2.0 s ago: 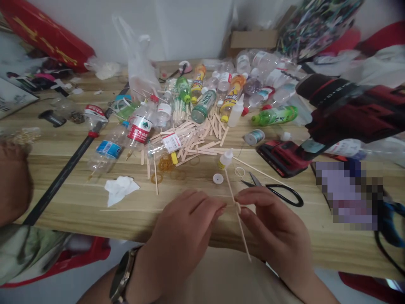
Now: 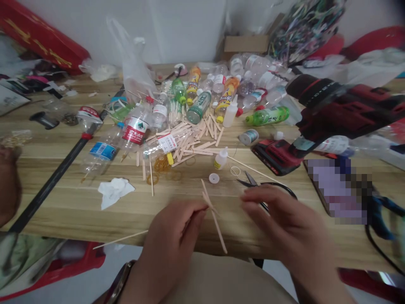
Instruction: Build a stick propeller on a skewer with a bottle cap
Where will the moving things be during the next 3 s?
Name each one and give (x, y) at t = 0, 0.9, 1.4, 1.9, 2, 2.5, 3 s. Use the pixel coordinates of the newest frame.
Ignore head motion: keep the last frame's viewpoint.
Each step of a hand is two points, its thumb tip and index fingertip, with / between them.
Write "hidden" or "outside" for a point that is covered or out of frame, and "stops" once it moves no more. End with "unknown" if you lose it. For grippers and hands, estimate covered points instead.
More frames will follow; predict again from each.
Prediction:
crossed popsicle-stick propeller on a skewer: (211, 209) (227, 247) (231, 259) (230, 249) (229, 246) (221, 237) (219, 238)
left hand: (197, 212)/(207, 213) (212, 249)/(220, 262) (214, 262)/(225, 270) (216, 249)/(226, 263) (217, 246)/(224, 260) (212, 240)/(220, 249) (216, 243)/(229, 243)
right hand: (236, 204)/(232, 200) (231, 246)/(228, 256) (237, 258)/(232, 267) (229, 254)/(224, 249) (228, 250)/(223, 246) (225, 243)/(219, 235) (222, 248)/(213, 234)

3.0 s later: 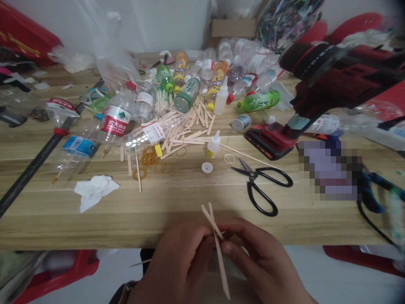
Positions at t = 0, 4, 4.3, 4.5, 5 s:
crossed popsicle-stick propeller on a skewer: (215, 229) (211, 237) (208, 232) (207, 230) (207, 234)
right hand: (218, 240)/(208, 226) (233, 235)/(230, 245) (224, 226)/(217, 231) (221, 224)/(215, 231) (216, 231)/(207, 240)

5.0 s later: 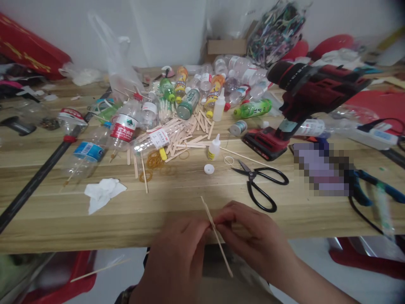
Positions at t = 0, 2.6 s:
crossed popsicle-stick propeller on a skewer: (213, 226) (203, 212)
black-handled scissors: (256, 178) (260, 220)
left hand: (200, 232)/(215, 233) (198, 220)/(204, 222)
right hand: (222, 222)/(214, 231) (243, 224)/(241, 204)

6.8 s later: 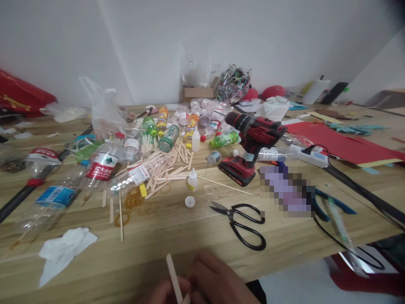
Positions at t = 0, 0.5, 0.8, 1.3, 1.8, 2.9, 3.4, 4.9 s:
crossed popsicle-stick propeller on a skewer: (179, 296) (178, 296) (182, 294) (180, 294) (181, 296) (182, 289) (179, 283) (188, 277)
right hand: (191, 292)/(185, 297) (191, 289)/(184, 293) (194, 283)/(188, 290) (195, 274)/(178, 269) (191, 280)/(183, 298) (199, 268)/(188, 275) (188, 293)/(179, 277) (190, 274)/(194, 289)

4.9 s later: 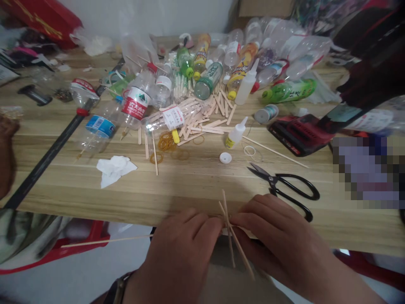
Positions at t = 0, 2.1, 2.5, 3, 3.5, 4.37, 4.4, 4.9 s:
black-handled scissors: (280, 184) (294, 212) (260, 237) (257, 244) (247, 239) (242, 236) stops
left hand: (209, 224)/(222, 231) (216, 227)/(209, 254) (218, 219)/(214, 252) (214, 221)/(211, 252) (214, 228)/(211, 247) (213, 225)/(226, 234) (213, 225)/(225, 234) (207, 229)/(222, 234)
right hand: (234, 223)/(233, 234) (270, 225)/(268, 193) (250, 246)/(235, 222) (249, 261)/(237, 222) (234, 259)/(227, 222) (229, 257)/(222, 229) (229, 257)/(222, 230) (228, 253)/(220, 232)

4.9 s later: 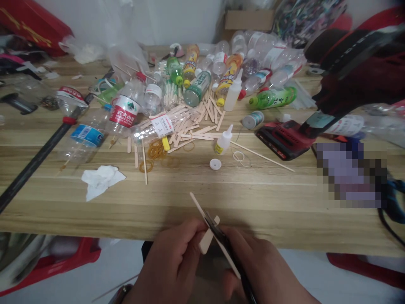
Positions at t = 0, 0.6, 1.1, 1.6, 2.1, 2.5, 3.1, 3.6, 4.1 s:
crossed popsicle-stick propeller on a skewer: (212, 230) (210, 229) (204, 223) (209, 236) (213, 244) stops
black-handled scissors: (229, 247) (229, 247) (242, 243) (238, 246) (236, 252) (238, 252) (251, 252) (234, 257) (231, 255)
left hand: (195, 240)/(211, 245) (197, 234)/(210, 245) (193, 226)/(191, 259) (202, 231)/(199, 268) (207, 245)/(215, 274) (208, 242)/(213, 271) (198, 238)/(201, 266) (199, 241)/(210, 251) (202, 254)/(212, 250)
right hand: (217, 265)/(210, 242) (220, 267)/(214, 251) (224, 267)/(230, 230) (242, 242)/(224, 237) (234, 244)/(223, 244) (237, 244)/(229, 251) (251, 255)/(238, 242) (237, 268)/(216, 244) (242, 266)/(215, 240)

